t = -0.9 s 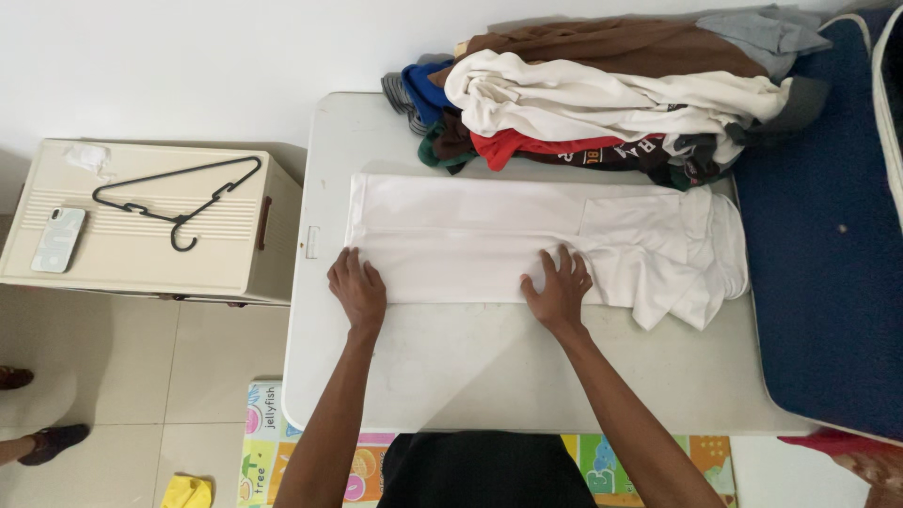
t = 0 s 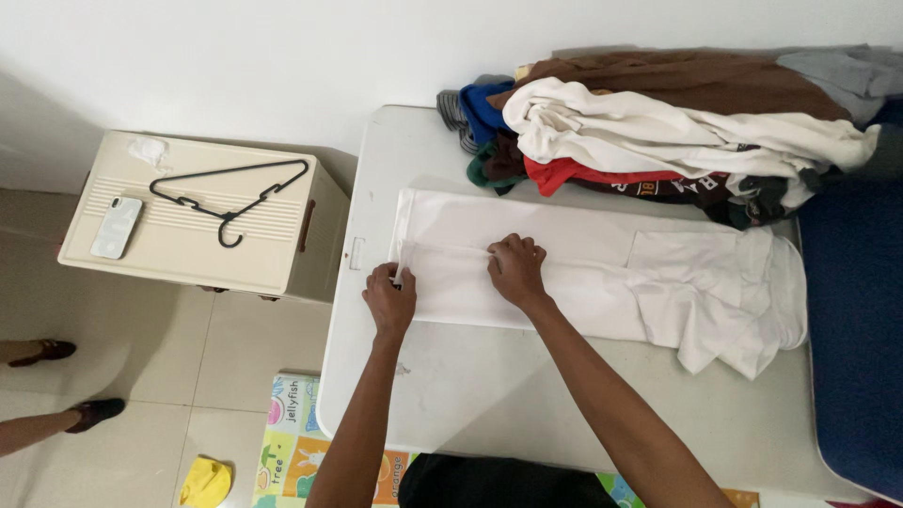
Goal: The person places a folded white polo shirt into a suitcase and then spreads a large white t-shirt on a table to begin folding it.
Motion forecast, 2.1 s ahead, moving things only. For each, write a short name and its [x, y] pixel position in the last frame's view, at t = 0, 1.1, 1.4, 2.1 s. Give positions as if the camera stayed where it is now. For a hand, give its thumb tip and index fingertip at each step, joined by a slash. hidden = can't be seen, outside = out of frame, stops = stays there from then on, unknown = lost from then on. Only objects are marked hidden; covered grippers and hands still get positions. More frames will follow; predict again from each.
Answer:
left hand: [407, 272]/[399, 270] [397, 268]/[380, 257] [477, 293]/[463, 266] [544, 323]/[552, 308]
right hand: [490, 262]/[489, 255] [469, 260]/[471, 249] [509, 282]/[508, 269] [655, 345]/[658, 333]

